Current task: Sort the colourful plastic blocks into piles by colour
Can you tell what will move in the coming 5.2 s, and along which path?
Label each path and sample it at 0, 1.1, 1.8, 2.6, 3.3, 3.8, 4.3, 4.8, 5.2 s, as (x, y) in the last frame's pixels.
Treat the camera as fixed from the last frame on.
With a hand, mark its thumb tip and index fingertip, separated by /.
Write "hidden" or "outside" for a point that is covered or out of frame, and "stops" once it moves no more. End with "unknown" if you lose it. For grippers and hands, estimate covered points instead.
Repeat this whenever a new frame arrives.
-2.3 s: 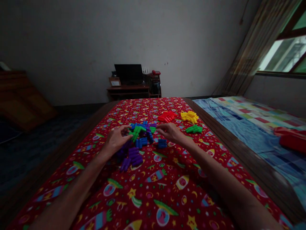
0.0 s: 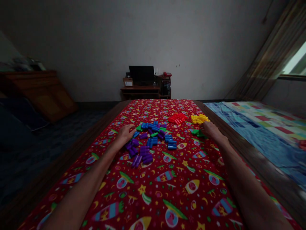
green plastic block: (163, 130) (163, 130) (163, 130) (163, 130) (163, 130) (163, 130) (162, 130) (181, 130) (202, 130)
green plastic block: hidden hidden (129, 139) (129, 139) (129, 139) (129, 139) (134, 136) (140, 134) (142, 133)
left hand: (137, 130)/(136, 128) (148, 122)/(148, 120) (141, 124)/(140, 120) (155, 135)/(154, 134) (155, 131)/(155, 130) (136, 134)/(135, 134) (135, 138)/(138, 134) (143, 132)/(144, 129) (146, 132)/(145, 129)

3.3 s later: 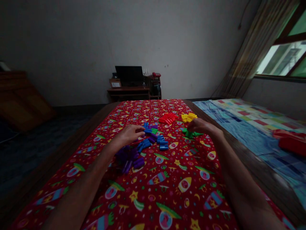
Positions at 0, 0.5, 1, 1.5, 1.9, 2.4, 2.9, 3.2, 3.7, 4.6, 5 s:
green plastic block: (154, 131) (154, 131) (153, 132) (172, 130) (192, 128) hidden hidden hidden hidden hidden hidden
green plastic block: (117, 144) (117, 144) (123, 140) (129, 137) (131, 136) (153, 138) (171, 144) (207, 131) hidden hidden hidden
left hand: (145, 133)/(146, 132) (125, 138)/(124, 138) (124, 142)/(128, 137) (133, 135)/(133, 132) (136, 135)/(135, 132) (153, 137)/(155, 129) (168, 146)/(171, 138) (139, 125)/(140, 116) (117, 127)/(121, 126) (119, 128)/(125, 127) (127, 132)/(132, 132)

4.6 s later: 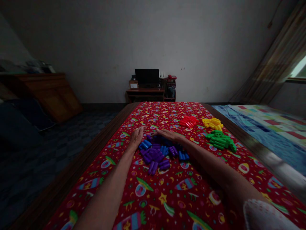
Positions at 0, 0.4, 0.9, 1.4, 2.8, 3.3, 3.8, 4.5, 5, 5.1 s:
purple plastic block: hidden hidden (165, 144) (187, 134) (187, 137) (187, 137) hidden hidden hidden hidden
purple plastic block: hidden hidden hidden hidden (156, 152) (161, 146) (181, 135) hidden hidden hidden
left hand: (143, 127)/(147, 127) (151, 132)/(154, 132) (163, 147)/(165, 141) (161, 139)/(160, 132) (154, 145)/(157, 144) (155, 137)/(155, 135) (149, 145)/(149, 144) (166, 140)/(162, 139) (155, 162)/(158, 161) (156, 162)/(157, 160)
right hand: (156, 130)/(152, 140) (167, 141)/(166, 144) (168, 153)/(166, 154) (188, 133)/(189, 138) (162, 153)/(158, 149) (159, 154)/(161, 147) (181, 137)/(180, 134) (168, 141)/(168, 144) (178, 139)/(176, 141) (171, 147)/(170, 150)

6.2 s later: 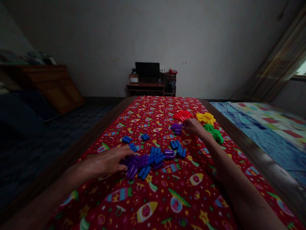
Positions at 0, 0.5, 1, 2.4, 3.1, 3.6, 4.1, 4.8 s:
purple plastic block: hidden hidden hidden (147, 132) (149, 132) (159, 131) (176, 128) hidden
left hand: (127, 164)/(136, 155) (146, 143)/(147, 141) (167, 167)/(172, 150) (154, 138)/(150, 124) (147, 130)/(149, 125) (158, 128)/(157, 122) (152, 134)/(153, 131) (151, 137)/(154, 129)
right hand: (182, 128)/(181, 127) (162, 133)/(162, 134) (178, 123)/(177, 121) (163, 137)/(163, 139) (180, 126)/(181, 124) (157, 136)/(153, 126) (176, 125)/(174, 124) (188, 124)/(188, 126)

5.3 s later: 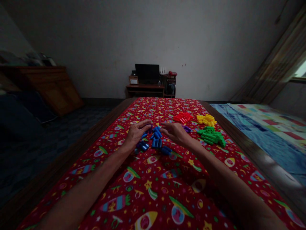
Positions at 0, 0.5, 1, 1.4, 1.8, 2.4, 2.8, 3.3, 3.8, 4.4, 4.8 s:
purple plastic block: hidden hidden (136, 127) (164, 128) (188, 128) hidden hidden hidden hidden hidden hidden
purple plastic block: hidden (138, 144) (138, 144) (138, 143) (138, 143) (157, 132) (179, 130) hidden hidden hidden hidden
left hand: (153, 126)/(152, 122) (141, 134)/(139, 135) (138, 130)/(137, 129) (156, 132)/(154, 139) (137, 147)/(138, 146) (156, 133)/(155, 130) (146, 128)/(147, 127) (146, 137)/(150, 132) (141, 129)/(146, 128) (143, 129)/(148, 132) (141, 128)/(145, 129)
right hand: (160, 131)/(159, 128) (184, 121)/(182, 121) (186, 120)/(185, 125) (165, 131)/(162, 130) (191, 132)/(188, 132) (157, 135)/(154, 132) (180, 126)/(177, 126) (154, 139)/(153, 131) (152, 150)/(151, 140) (200, 156)/(192, 148) (154, 139)/(150, 132)

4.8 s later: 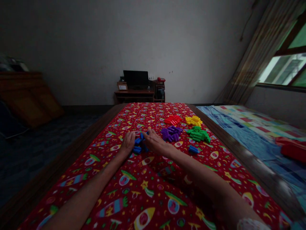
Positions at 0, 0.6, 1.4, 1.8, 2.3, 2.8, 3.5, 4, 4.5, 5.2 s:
blue plastic block: hidden hidden hidden hidden (139, 141) (142, 137) (152, 140) (191, 139) hidden hidden
left hand: (134, 133)/(138, 134) (134, 133)/(138, 135) (133, 134)/(139, 135) (134, 134)/(139, 135) (133, 134)/(138, 135) (139, 137)/(141, 136) (155, 143)/(151, 131) (148, 135)/(147, 129) (167, 137)/(164, 128) (154, 138)/(153, 133)
right hand: (147, 142)/(144, 136) (171, 153)/(170, 153) (147, 155)/(146, 152) (178, 153)/(175, 152) (147, 149)/(144, 145) (187, 147)/(184, 143) (166, 152)/(160, 143) (191, 139)/(190, 140) (181, 140)/(176, 135) (190, 137)/(191, 141)

